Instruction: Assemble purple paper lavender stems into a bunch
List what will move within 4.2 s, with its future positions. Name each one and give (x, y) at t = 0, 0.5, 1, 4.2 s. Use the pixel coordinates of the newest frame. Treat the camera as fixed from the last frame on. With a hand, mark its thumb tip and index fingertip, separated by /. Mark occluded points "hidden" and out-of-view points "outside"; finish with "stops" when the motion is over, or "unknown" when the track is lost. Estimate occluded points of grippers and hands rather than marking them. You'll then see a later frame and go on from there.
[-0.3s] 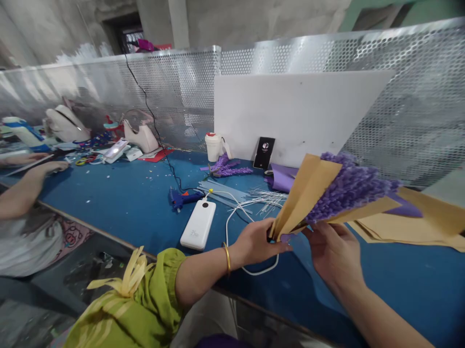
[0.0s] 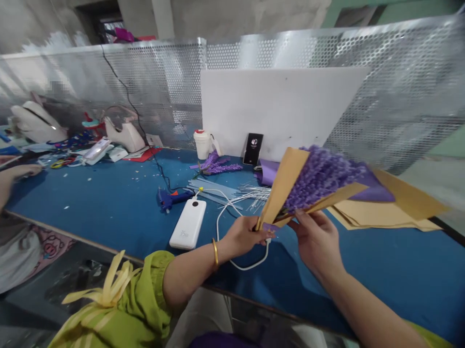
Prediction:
lavender bouquet wrapped in kraft paper: (305, 186) (291, 192) (287, 190) (229, 156)
light blue scissors: (315, 194) (315, 194) (315, 194) (305, 234)
left hand: (277, 235)/(275, 231) (285, 245)/(281, 240) (281, 240)/(280, 238) (200, 180)/(200, 177)
right hand: (295, 209)/(297, 208) (297, 207)/(298, 205) (297, 206)/(295, 205) (322, 221)/(331, 233)

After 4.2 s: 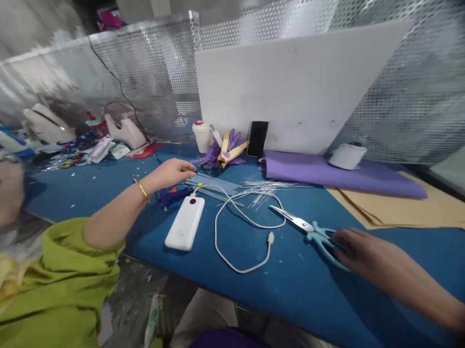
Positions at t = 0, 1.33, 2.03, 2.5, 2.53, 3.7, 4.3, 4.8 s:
light blue scissors: (315, 233) hidden hidden hidden hidden (322, 252) stops
blue hot glue gun: (172, 194) (172, 194) (165, 189) (148, 176) (146, 176) (153, 181) hidden hidden
left hand: (196, 176)/(197, 173) (152, 194)/(153, 198) (137, 202)/(141, 200) (144, 193)/(152, 191) (144, 191)/(152, 189) (156, 182)/(161, 182) unknown

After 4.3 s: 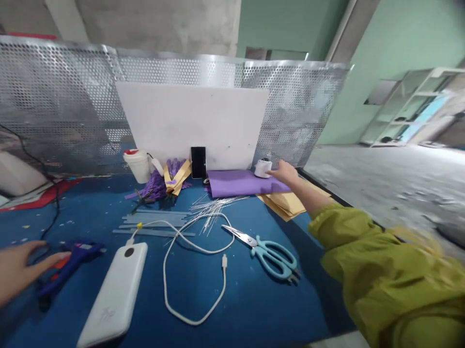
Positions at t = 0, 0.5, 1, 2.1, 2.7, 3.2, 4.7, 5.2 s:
small white round device: (263, 168) (266, 163) (296, 163) (317, 166) (299, 184) stops
large purple paper sheet: (243, 183) (247, 183) (249, 183) (288, 205) (282, 209) stops
bunch of purple lavender stems: hidden hidden hidden (250, 184) (250, 185) (251, 185) (226, 169) (211, 190)
right hand: (266, 170)/(275, 166) (263, 165)/(272, 157) (289, 165)/(302, 159) (311, 168)/(327, 158) (296, 186)/(307, 174) (295, 187)/(305, 174) (287, 185)/(285, 186) (222, 234)/(223, 241)

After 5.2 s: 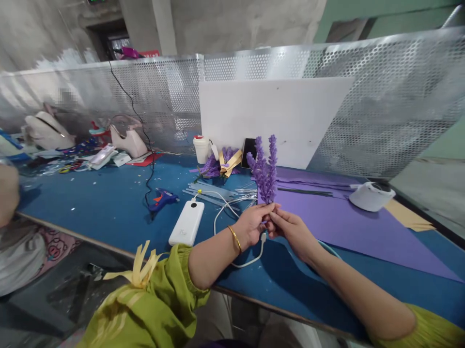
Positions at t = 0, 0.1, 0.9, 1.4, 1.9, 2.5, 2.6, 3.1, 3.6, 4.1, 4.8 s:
bunch of purple lavender stems: (265, 176) (263, 175) (272, 173) (273, 176) (276, 170) (275, 171) (274, 173) (266, 175) (219, 143) (217, 154) (202, 143)
left hand: (277, 203)/(280, 206) (275, 204)/(280, 207) (283, 208)/(284, 213) (280, 205)/(279, 208) (282, 208)/(281, 213) (289, 209)/(283, 216) (287, 209)/(282, 216) (278, 209)/(279, 213) (219, 165)/(214, 168) (211, 174)/(207, 174) (198, 167)/(196, 169)
right hand: (270, 211)/(268, 220) (270, 213)/(270, 222) (275, 214)/(272, 222) (275, 213)/(272, 222) (272, 216)/(275, 231) (270, 220)/(272, 229) (269, 220)/(271, 230) (267, 219)/(269, 231) (317, 220)/(311, 221) (330, 204)/(326, 206) (303, 200)/(301, 200)

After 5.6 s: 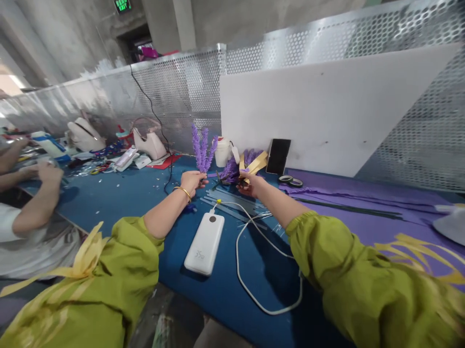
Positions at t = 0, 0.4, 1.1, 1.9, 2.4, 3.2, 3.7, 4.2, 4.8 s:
lavender bouquet wrapped in kraft paper: (251, 164) (254, 160) (319, 192) (324, 191) (331, 191) (278, 174) (257, 164) (258, 169) (269, 157)
bunch of purple lavender stems: (203, 152) (203, 151) hidden (239, 161) (219, 139) (214, 154) (212, 157) (214, 157) (217, 156)
right hand: (240, 173)/(238, 176) (255, 174)/(253, 175) (335, 244)/(328, 238) (345, 245)/(333, 237) (351, 248)/(334, 237) (280, 210)/(282, 207) (253, 193)/(256, 188) (253, 184)/(253, 184) (262, 203)/(264, 198)

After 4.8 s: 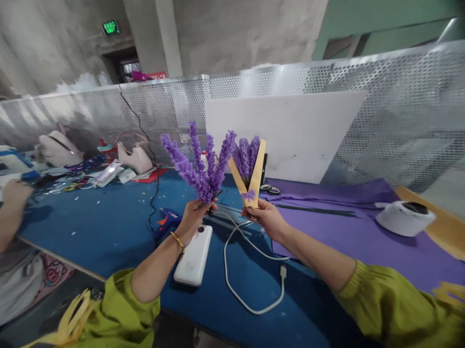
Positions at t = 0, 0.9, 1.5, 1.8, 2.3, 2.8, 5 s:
lavender bouquet wrapped in kraft paper: (248, 169) (317, 242) (390, 314) (375, 317) (382, 315) (400, 321) (246, 195)
bunch of purple lavender stems: (203, 169) (216, 211) (231, 230) (225, 233) (226, 232) (228, 227) (287, 223)
left hand: (215, 201)/(215, 202) (251, 259)/(253, 263) (290, 298)/(291, 309) (290, 308)/(292, 308) (293, 311)/(293, 316) (285, 301)/(286, 305) (275, 282)/(283, 288)
right hand: (245, 209)/(246, 205) (292, 304)/(289, 282) (301, 312)/(295, 304) (303, 316)/(297, 309) (303, 317)/(296, 307) (305, 318)/(298, 308) (282, 281)/(284, 270)

